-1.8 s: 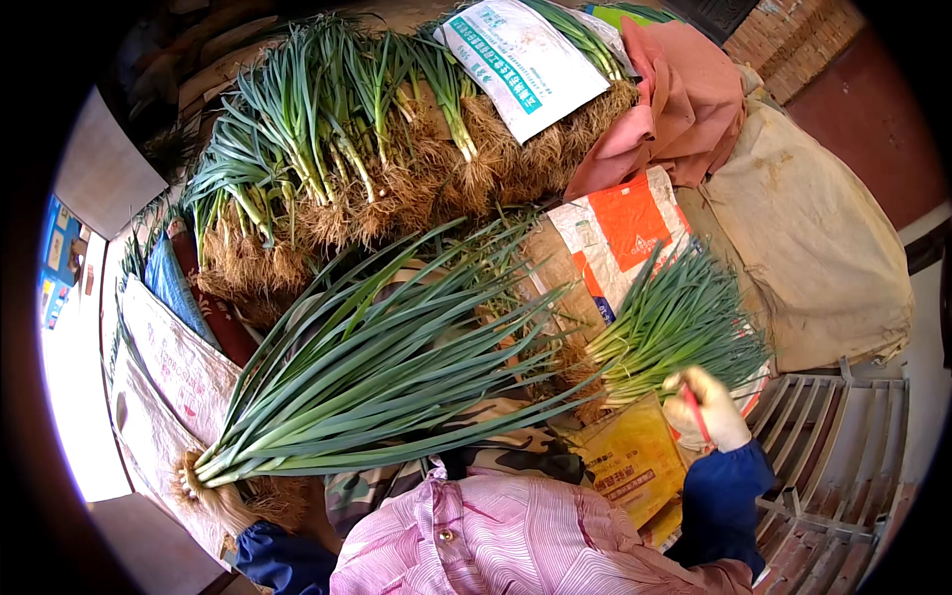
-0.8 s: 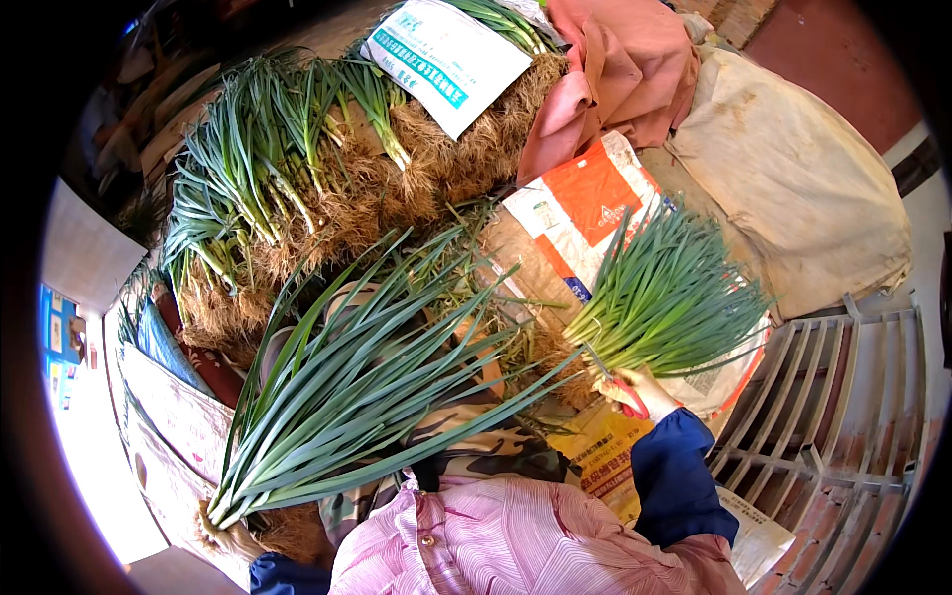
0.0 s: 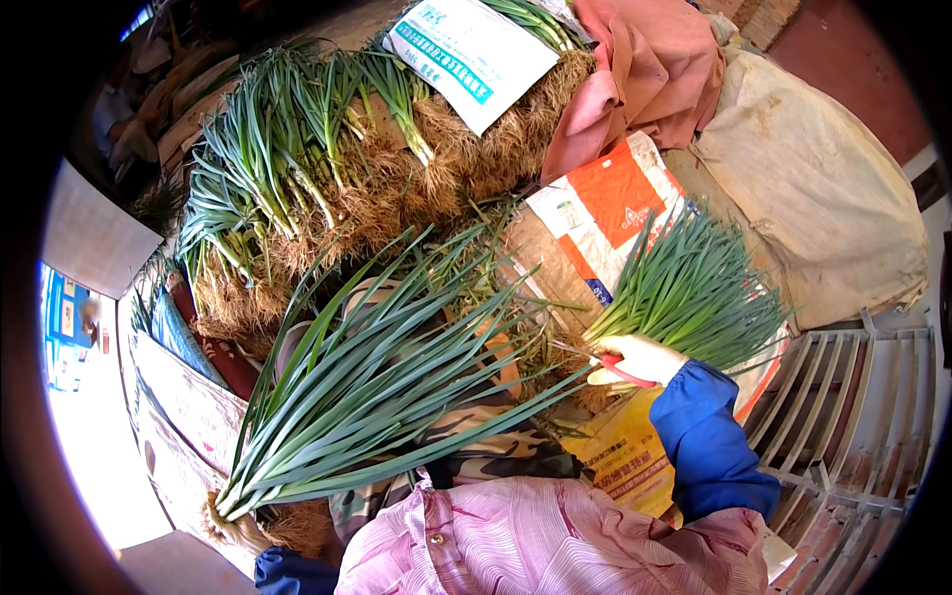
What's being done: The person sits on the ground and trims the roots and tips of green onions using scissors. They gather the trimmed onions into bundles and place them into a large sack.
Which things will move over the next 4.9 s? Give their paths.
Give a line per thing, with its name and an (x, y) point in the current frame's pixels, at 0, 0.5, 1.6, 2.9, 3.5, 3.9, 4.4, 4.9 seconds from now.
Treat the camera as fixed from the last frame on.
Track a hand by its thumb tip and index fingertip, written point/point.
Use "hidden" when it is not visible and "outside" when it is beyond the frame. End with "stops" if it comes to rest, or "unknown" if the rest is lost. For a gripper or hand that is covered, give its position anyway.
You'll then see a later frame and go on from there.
bunch of green onions: (354, 402) (352, 402) (350, 407) (351, 403) (349, 404) (358, 413) (329, 407) (363, 408)
red-handled scissors: (607, 361) (584, 333) (550, 333) (580, 291) (579, 283) (522, 218) (319, 134) (510, 276)
left hand: (211, 505)/(207, 494) (208, 506)/(205, 495) (212, 512)/(207, 505) (208, 513)/(204, 503) (206, 513)/(203, 504) (208, 518)/(203, 511) (176, 503)/(176, 493) (208, 513)/(207, 505)
right hand: (590, 380)/(598, 354) (588, 340)/(599, 323) (561, 338)/(564, 318) (562, 292)/(570, 296) (563, 286)/(572, 291) (516, 234)/(530, 223) (321, 132)/(329, 123) (485, 299)/(489, 261)

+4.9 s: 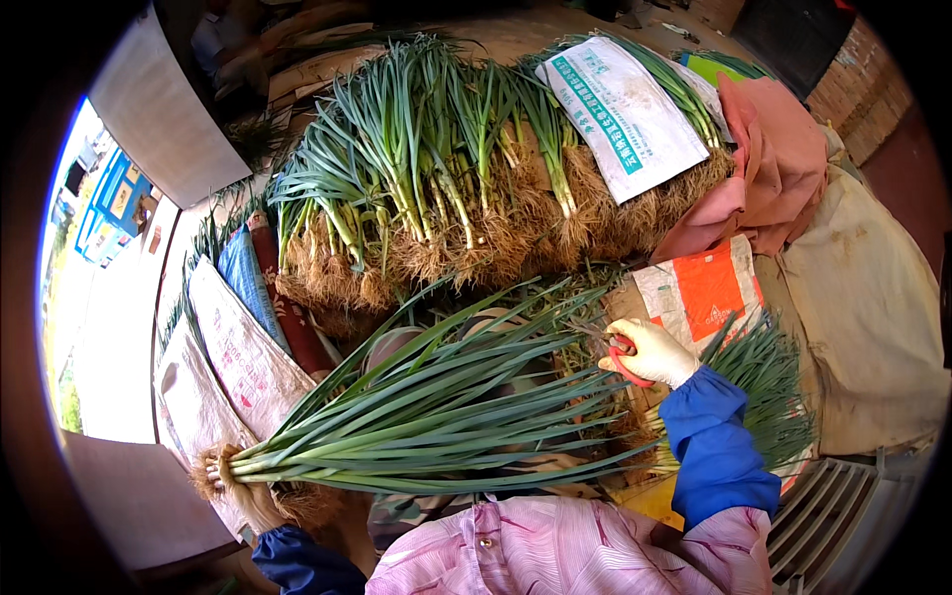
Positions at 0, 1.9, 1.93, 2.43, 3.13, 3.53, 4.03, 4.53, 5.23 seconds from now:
bunch of green onions: (424, 416) (484, 439) (420, 420) (904, 288) hidden hidden hidden hidden hidden
red-handled scissors: (614, 347) (537, 154) stops
left hand: (221, 459)/(222, 451) (214, 154)/(253, 70) (208, 162)/(248, 75) (548, 283)/(555, 237) (563, 296)/(568, 284) (575, 368)/(586, 360) (602, 391)/(607, 389) (491, 331)/(491, 325) (475, 355)/(474, 353)
right hand: (601, 366)/(611, 332) (387, 309)/(386, 247) (406, 300)/(404, 237) (844, 267)/(842, 249) (697, 454)/(723, 429) (583, 569)/(589, 566) (751, 423)/(753, 421) (746, 414)/(746, 421) (744, 419)/(744, 420)

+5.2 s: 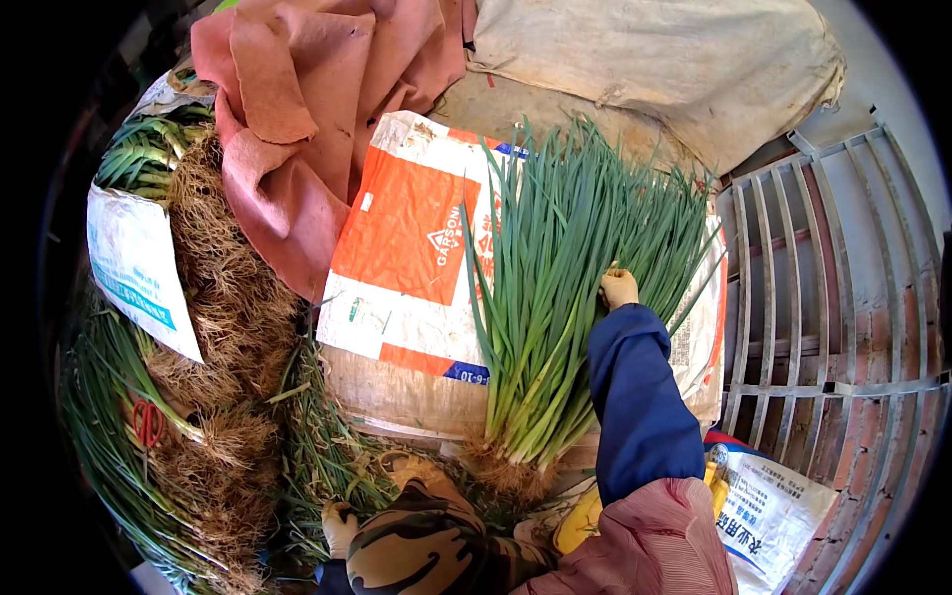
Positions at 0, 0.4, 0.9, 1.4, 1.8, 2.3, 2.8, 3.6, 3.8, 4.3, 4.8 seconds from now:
orange and white sack: (446, 256) (446, 256) (446, 256) (446, 256) (446, 256) (435, 301) (423, 305) (419, 366) (417, 365) (564, 387) outside
bundle of trimmed green onions: (558, 290) (558, 290) (558, 290) (558, 290) (558, 290) (558, 290) (556, 311) (568, 370) (565, 384) hidden hidden
left hand: (348, 513)/(347, 508) (349, 514)/(344, 506) (358, 508)/(346, 494) (373, 477)/(368, 462) (367, 440)/(364, 427) (339, 390)/(332, 370) (321, 395)/(317, 386) (320, 466)/(315, 455) (330, 478)/(324, 461) (614, 477)/(610, 468) (482, 551)/(425, 519)
right hand: (602, 275)/(604, 273) (612, 271)/(611, 273) (506, 360)/(500, 359) (394, 334)/(393, 313) (387, 343)/(374, 318) (462, 424)/(456, 394) (679, 357)/(683, 355) (656, 465)/(666, 451) (678, 435)/(701, 405) (489, 538)/(462, 517) outside

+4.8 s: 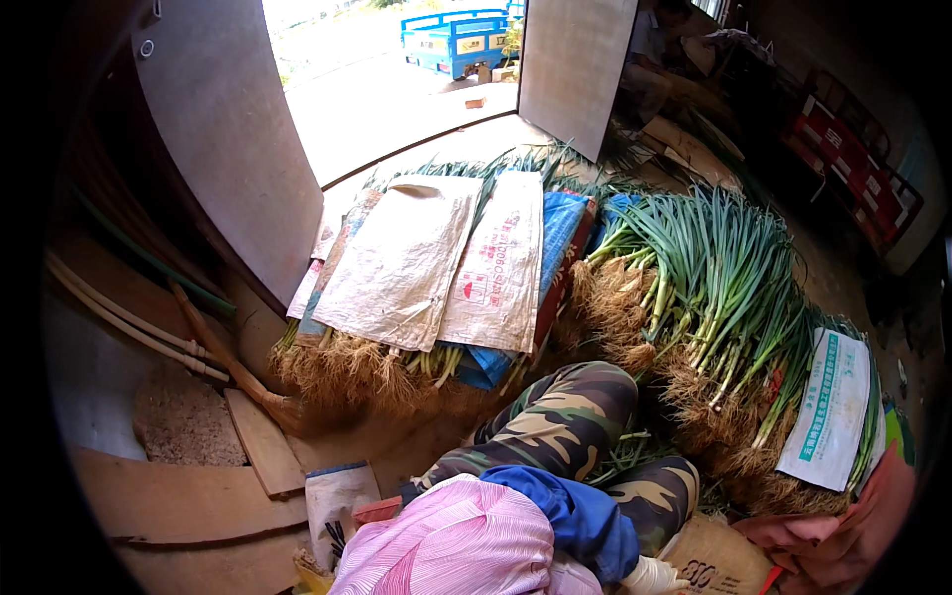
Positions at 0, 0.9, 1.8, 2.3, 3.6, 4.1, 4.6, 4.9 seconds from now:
orange and white sack: outside (465, 84) (339, 240) (355, 252) (365, 233) (365, 233) hidden hidden
bundle of trimmed green onions: hidden (379, 228) (291, 284) (317, 263) (317, 263) (317, 263) hidden hidden
left hand: outside/(681, 583) (338, 281)/(360, 265) (303, 312)/(281, 290) (311, 293)/(306, 285) (574, 278)/(587, 239) (605, 452)/(632, 442) (595, 487)/(611, 489) (573, 481)/(589, 480)

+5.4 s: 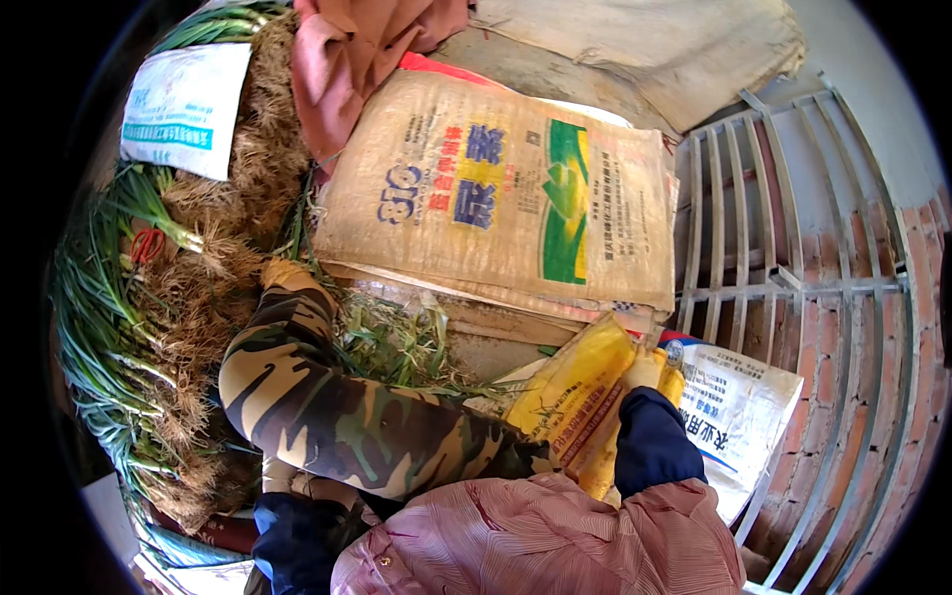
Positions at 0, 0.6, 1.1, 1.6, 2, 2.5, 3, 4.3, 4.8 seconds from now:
yellow sack: (588, 405) (598, 409) outside (406, 362) (464, 146) (588, 146) (535, 223) (545, 313) (545, 313)
white sack with blue and green print: (729, 424) (729, 424) (729, 424) (729, 424) (729, 424) (729, 424) (729, 424) (461, 88) (315, 329)
left hand: (308, 434)/(296, 418) (213, 423)/(201, 394) (507, 280)/(566, 105) (217, 227)/(205, 208) (132, 101)/(139, 98) (325, 182)/(352, 148) (323, 297)/(329, 254) (203, 287)/(186, 237) (125, 352)/(101, 324)
right hand: (632, 362)/(639, 346) (637, 338)/(641, 340) (851, 455)/(856, 447) (632, 279)/(624, 247) (736, 62)/(729, 46) (770, 273)/(777, 249) (600, 303)/(602, 300) (726, 75)/(695, 40) (535, 389)/(402, 285)

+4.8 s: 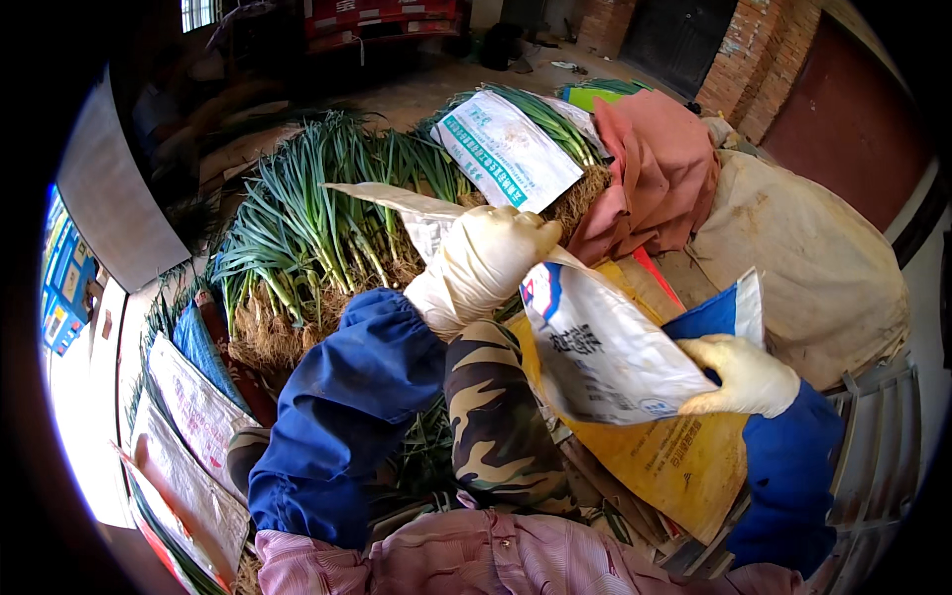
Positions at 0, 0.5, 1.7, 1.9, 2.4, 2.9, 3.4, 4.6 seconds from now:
white sack with blue and green print: (602, 342) (679, 288) (683, 387) (649, 393) (654, 388) (706, 343) (611, 247) (380, 285)
left hand: (539, 252)/(543, 230) (521, 189)/(540, 179) (609, 342)/(621, 331) (563, 373)/(564, 371) (596, 350)/(603, 341) (727, 456)/(739, 446) (521, 310)/(552, 279) (370, 366)/(365, 357)
right hand: (687, 411)/(671, 344) (815, 298)/(815, 284) (746, 480)/(751, 466) (663, 516)/(660, 502) (693, 502)/(698, 483) (590, 517)/(596, 503) (663, 445)/(670, 432) (589, 325)/(616, 285)

